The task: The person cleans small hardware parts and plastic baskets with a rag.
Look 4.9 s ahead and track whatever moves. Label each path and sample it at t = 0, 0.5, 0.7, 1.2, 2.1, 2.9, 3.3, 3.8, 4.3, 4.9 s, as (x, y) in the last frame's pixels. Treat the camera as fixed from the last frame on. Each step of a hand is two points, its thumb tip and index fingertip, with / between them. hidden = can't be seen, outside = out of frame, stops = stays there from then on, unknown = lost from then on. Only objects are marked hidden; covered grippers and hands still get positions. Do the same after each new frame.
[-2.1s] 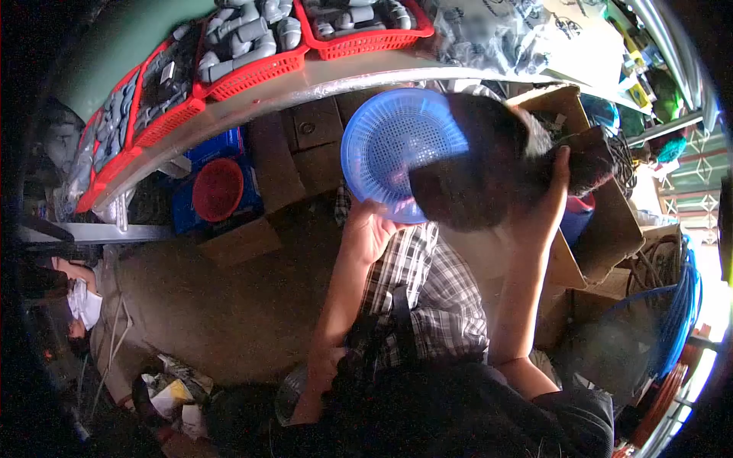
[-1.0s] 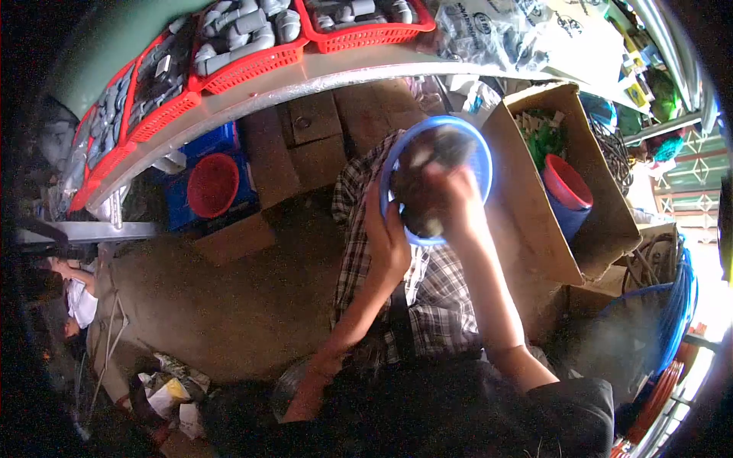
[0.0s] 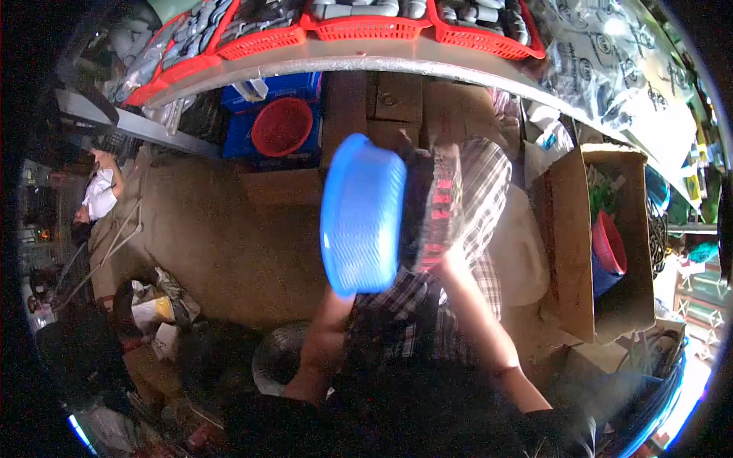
dark patterned rag: (431, 206) (562, 237) (596, 262) (637, 301) (623, 316) (600, 284) (607, 291) (535, 263) (513, 169) (441, 199)
blue plastic basket: (364, 215) (277, 126) (279, 127) (283, 125) (236, 137) stops
round red plastic basket: (608, 243) (608, 243) (608, 243) (608, 243) (608, 243) (614, 239) (616, 243) (500, 191) (473, 186) (436, 187)
left hand: (389, 246)/(378, 212) (268, 151)/(251, 161) (273, 144)/(262, 150) (276, 145)/(276, 147) (234, 155)/(238, 155) (288, 222)/(295, 222) (279, 216)/(284, 215) (462, 202)/(459, 173) (429, 193)/(433, 166) (399, 218)/(381, 179)
right hand: (414, 215)/(426, 187) (548, 257)/(560, 242) (592, 274)/(603, 263) (606, 292)/(612, 287) (605, 291)/(605, 288) (613, 261)/(618, 255) (623, 267)/(624, 264) (521, 271)/(525, 251) (519, 196)/(538, 174) (452, 204)/(461, 188)

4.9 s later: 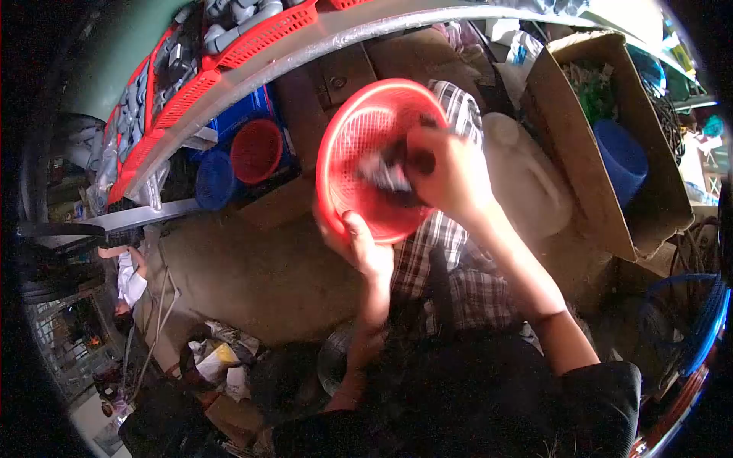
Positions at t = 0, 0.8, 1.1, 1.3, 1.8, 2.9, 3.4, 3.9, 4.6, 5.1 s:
dark patterned rag: (395, 169) (448, 135) (399, 80) (467, 132) (441, 147) (315, 250) (417, 158) (404, 152) (397, 153) (405, 153)
blue plastic basket: (214, 181) (214, 181) (214, 181) (214, 181) (214, 181) (214, 181) (214, 181) (214, 181) (207, 175) (256, 150)
round red plastic basket: (383, 160) (387, 136) (420, 178) (392, 150) (421, 144) (313, 186) (258, 169) (254, 150) stops
left hand: (343, 216)/(323, 179) (372, 196)/(338, 166) (389, 206)/(358, 162) (343, 196)/(317, 165) (412, 201)/(395, 154) (378, 215)/(369, 190) (273, 190)/(265, 188) (253, 172)/(234, 191) (214, 197)/(215, 189) (260, 171)/(262, 168)
right hand: (409, 171)/(412, 150) (420, 197)/(428, 155) (413, 91)/(426, 81) (493, 81)/(500, 76) (411, 168)/(422, 150) (348, 260)/(319, 244) (429, 97)/(424, 91) (407, 98)/(402, 93) (399, 100)/(397, 94) (406, 100)/(402, 94)

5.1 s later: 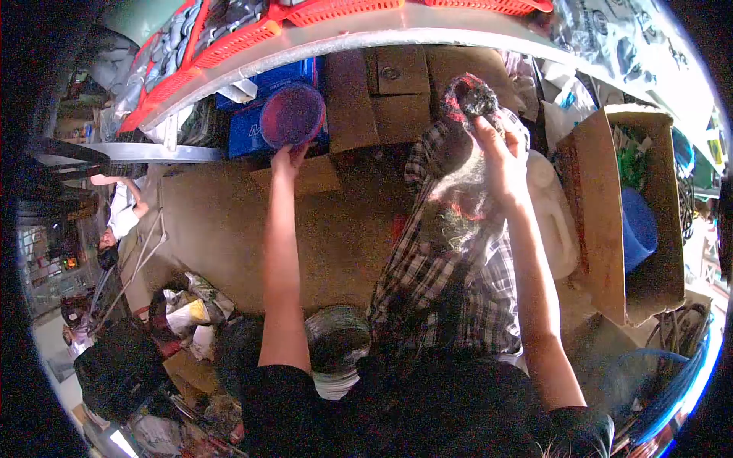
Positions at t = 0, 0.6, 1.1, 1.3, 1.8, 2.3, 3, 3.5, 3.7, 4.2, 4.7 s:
dark patterned rag: (460, 172) (458, 175) (456, 165) (480, 175) (649, 303) (658, 295) (652, 249) (531, 182) (551, 205) (528, 177) (499, 202)
blue plastic basket: (639, 223) (639, 223) (639, 223) (639, 223) (644, 227) (668, 209) (541, 182) (527, 188) (521, 177) (546, 184) (521, 187)
left hand: (290, 140)/(292, 137) (318, 118)/(291, 111) (326, 121)/(306, 116) (317, 122)/(305, 113) (360, 194)/(345, 174) (461, 206)/(451, 156) (499, 201)/(515, 167) (480, 213)/(477, 171) (460, 197)/(474, 163) (492, 217)/(483, 171) (461, 221)/(458, 174)
right hand: (479, 121)/(474, 113) (481, 122)/(475, 115) (474, 118)/(467, 116) (501, 128)/(497, 109) (655, 259)/(663, 246) (682, 251)/(685, 245) (687, 258)/(696, 229) (532, 195)/(547, 162) (546, 217)/(570, 188) (522, 185)/(551, 146) (497, 190)/(507, 167)

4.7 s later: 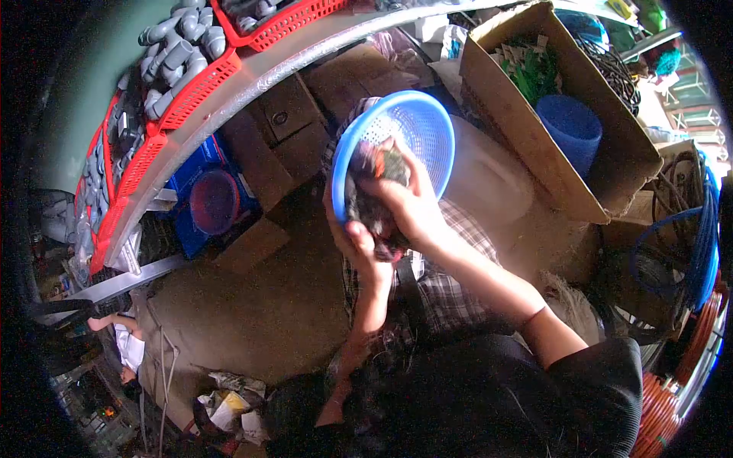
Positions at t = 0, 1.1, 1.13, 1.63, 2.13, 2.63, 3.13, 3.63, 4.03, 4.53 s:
dark patterned rag: (378, 189) (374, 207) (356, 207) (413, 221) (639, 185) (611, 175) (608, 176) (471, 212) (453, 227) (291, 225)
blue plastic basket: (393, 163) (331, 241) (305, 237) (211, 206) stops
blue plastic basket: (569, 123) (569, 123) (569, 123) (569, 123) (569, 123) (572, 118) (571, 116) (421, 104) (367, 145) (300, 133)
left hand: (343, 227)/(336, 185) (340, 208)/(333, 188) (331, 204)/(322, 187) (218, 229)/(209, 242) (240, 210)/(232, 205) (227, 209)/(214, 204) (240, 212)/(223, 204) (383, 197)/(350, 112) (278, 180)/(304, 150) (262, 248)/(310, 186)
right hand: (367, 181)/(371, 153) (324, 163)/(316, 148) (324, 170)/(317, 153) (424, 177)/(405, 162) (634, 142)/(636, 123) (580, 142)/(582, 136) (591, 130)/(598, 123) (483, 169)/(488, 156) (473, 154)/(458, 153) (310, 249)/(285, 187)

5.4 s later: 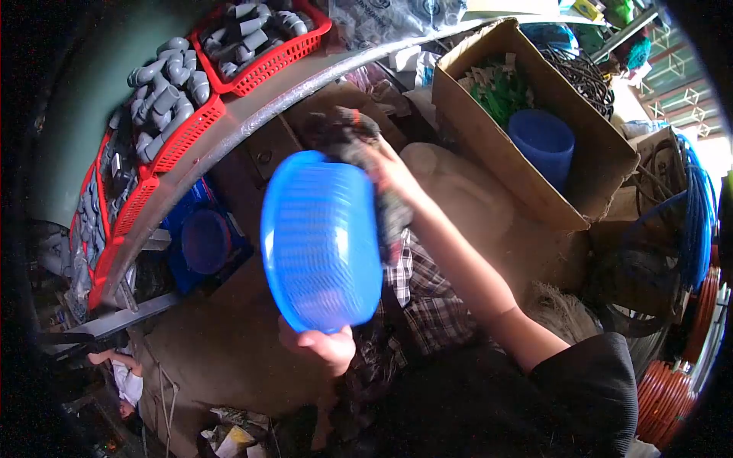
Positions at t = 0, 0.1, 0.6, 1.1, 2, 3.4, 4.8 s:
dark patterned rag: (366, 166) (395, 169) (343, 280) (322, 214) (572, 190) (462, 235) (488, 163)
blue plastic basket: (322, 243) (342, 238) (351, 249) (341, 235) (203, 241) (199, 246) (199, 246)
blue plastic basket: (541, 136) (541, 136) (541, 136) (541, 136) (541, 136) (414, 154) (322, 168)
left hand: (281, 324)/(287, 273) (280, 306)/(278, 271) (308, 279)/(302, 243) (293, 267)/(291, 245) (202, 258)/(187, 270) (384, 229)/(366, 168) (331, 267)/(301, 223)
right hand: (346, 157)/(342, 131) (372, 169)/(364, 148) (352, 275)/(345, 231) (331, 224)/(316, 190) (575, 148)/(583, 138) (462, 226)/(467, 198) (543, 148)/(521, 131)

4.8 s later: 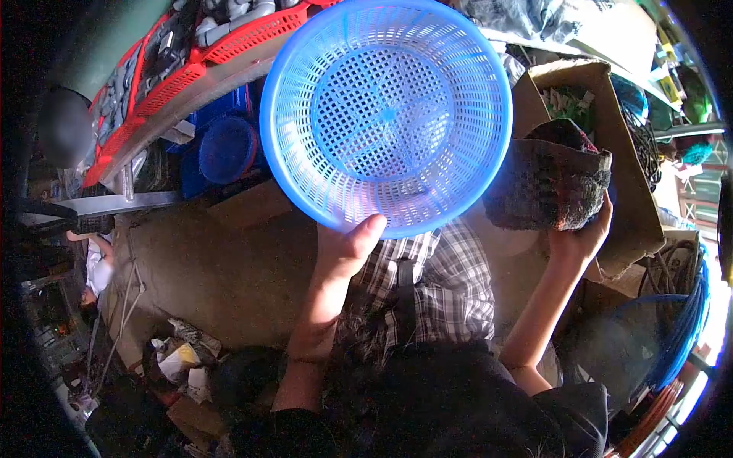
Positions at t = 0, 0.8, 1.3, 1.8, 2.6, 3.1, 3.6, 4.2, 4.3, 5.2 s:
dark patterned rag: (550, 181) (460, 238) (453, 255) (445, 259) (440, 256) (436, 257) (434, 256) (434, 258) (431, 254) (425, 190)
blue plastic basket: (386, 117) (378, 113) (385, 131) (374, 133) (372, 137) (370, 137) (369, 139) (371, 139) (386, 126) (347, 167)
left hand: (379, 216)/(360, 159) (390, 225)/(357, 165) (365, 237)/(340, 162) (351, 246)/(334, 160) (338, 241)/(331, 154) (332, 245)/(332, 152) unknown
right hand: (604, 191)/(591, 167) (472, 187)/(453, 175) (471, 198)/(452, 193) (458, 202)/(445, 196) (449, 207)/(438, 201) (444, 208)/(436, 199) (442, 205)/(428, 204) (439, 209)/(433, 205) (437, 222)/(434, 209) (422, 208)/(422, 184)

